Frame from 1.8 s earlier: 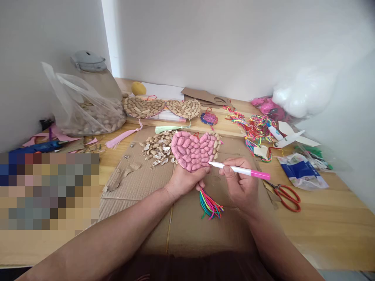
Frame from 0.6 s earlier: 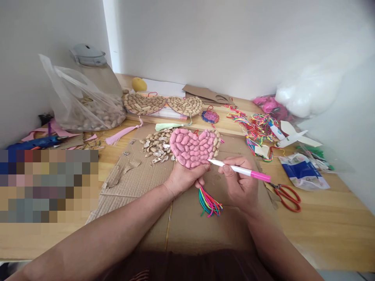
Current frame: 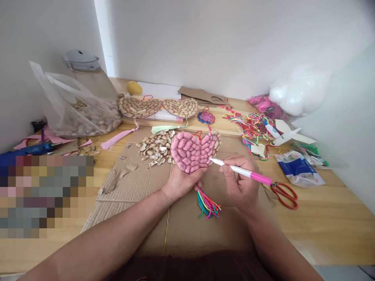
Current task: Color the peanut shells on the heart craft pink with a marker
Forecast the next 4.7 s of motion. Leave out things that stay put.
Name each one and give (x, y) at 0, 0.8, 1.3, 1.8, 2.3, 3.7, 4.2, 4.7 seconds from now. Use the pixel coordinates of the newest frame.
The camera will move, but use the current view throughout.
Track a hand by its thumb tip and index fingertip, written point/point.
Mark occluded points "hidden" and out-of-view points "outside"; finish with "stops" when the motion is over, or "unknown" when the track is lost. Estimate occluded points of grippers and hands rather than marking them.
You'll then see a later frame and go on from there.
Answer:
pink peanut shell heart with rainbow tassel: (193, 151) (197, 154) (199, 156) (200, 157) (200, 156) (193, 154) stops
white and pink marker: (241, 171) (239, 170) (235, 176) (235, 174) (220, 186) (235, 173) (233, 176) (228, 179)
right hand: (226, 166)/(226, 164) (222, 169)/(222, 165) (220, 169)/(219, 170) (219, 168)/(220, 170) (215, 176)/(212, 179) (222, 168)/(220, 168) (221, 168)/(219, 168) (217, 171)/(215, 171)

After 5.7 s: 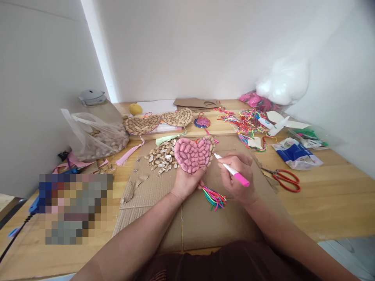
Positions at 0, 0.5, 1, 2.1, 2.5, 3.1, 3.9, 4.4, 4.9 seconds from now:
white and pink marker: (231, 170) (232, 165) (231, 167) (233, 164) (231, 166) (233, 165) (232, 166) (231, 169) (236, 161)

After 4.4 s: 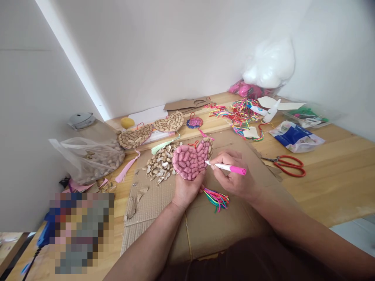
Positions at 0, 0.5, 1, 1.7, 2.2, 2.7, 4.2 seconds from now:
white and pink marker: (226, 167) (230, 158) (230, 158) (232, 153) (234, 151) (233, 151) (229, 168)
left hand: (207, 170)/(203, 176) (207, 171)/(203, 178) (208, 171)/(204, 177) (210, 171)/(204, 178) (209, 171)/(203, 181) (208, 172)/(204, 178) (201, 165)/(202, 167)
right hand: (215, 165)/(215, 168) (218, 160)/(216, 161) (218, 159)/(216, 160) (220, 155)/(220, 160) (222, 153)/(223, 159) (221, 152)/(223, 160) (216, 166)/(214, 167)

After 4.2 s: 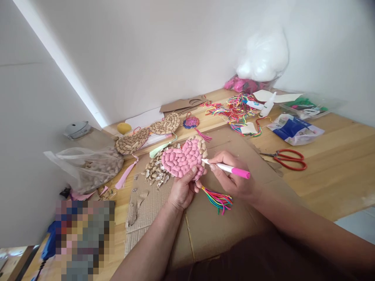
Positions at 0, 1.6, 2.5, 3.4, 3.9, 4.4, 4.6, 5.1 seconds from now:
pink peanut shell heart with rainbow tassel: (185, 160) (194, 162) (216, 176) (216, 179) (212, 189) (208, 176) (205, 172) (202, 169)
white and pink marker: (226, 168) (235, 151) (238, 145) (234, 147) (227, 155) (241, 147) (242, 151) (236, 156)
left hand: (198, 167)/(200, 168) (213, 182)/(211, 172) (192, 164)/(193, 156) (192, 165)/(198, 160) (212, 186)/(211, 173) (204, 173)/(201, 159) (202, 171)/(196, 156) (200, 170)/(192, 156)
right hand: (213, 166)/(211, 167) (217, 150)/(220, 147) (222, 149)/(223, 146) (218, 153)/(220, 148) (210, 164)/(213, 156) (236, 139)/(221, 140) (239, 141)/(222, 143) (230, 149)/(218, 151)

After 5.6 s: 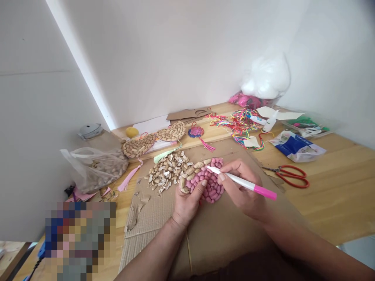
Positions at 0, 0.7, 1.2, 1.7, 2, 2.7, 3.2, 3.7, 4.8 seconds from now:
white and pink marker: (241, 182) (242, 182) (251, 179) (244, 174) (243, 172) (238, 171) (240, 169) (239, 169) (239, 173)
left hand: (205, 180)/(200, 173) (208, 183)/(206, 178) (208, 183)/(206, 174) (209, 184)/(207, 178) (209, 184)/(206, 179) (208, 182)/(206, 186) (206, 181)/(205, 183) (205, 181)/(204, 180) (204, 180)/(202, 172)
right hand: (220, 174)/(222, 174) (219, 177)/(221, 178) (225, 174)/(228, 176) (217, 173)/(222, 175) (215, 173)/(219, 174) (216, 169)/(218, 173) (216, 166)/(219, 170) (217, 167)/(220, 171) (217, 170)/(219, 173)

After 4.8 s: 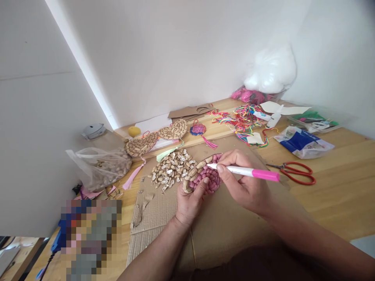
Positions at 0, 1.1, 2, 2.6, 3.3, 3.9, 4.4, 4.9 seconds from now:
white and pink marker: (243, 171) (238, 184) (237, 170) (233, 184) (240, 167) (239, 166) (235, 169) (237, 165)
left hand: (207, 178)/(205, 170) (203, 177)/(203, 173) (203, 177)/(202, 173) (204, 176)/(204, 174) (204, 175)/(198, 164) (202, 175)/(198, 165) (200, 174)/(194, 164) (202, 174)/(195, 162)
right hand: (220, 168)/(222, 171) (215, 172)/(217, 175) (218, 169)/(214, 168) (216, 172)/(213, 173) (220, 168)/(218, 164) (221, 166)/(219, 165) (220, 168)/(217, 167) (221, 166)/(218, 165)

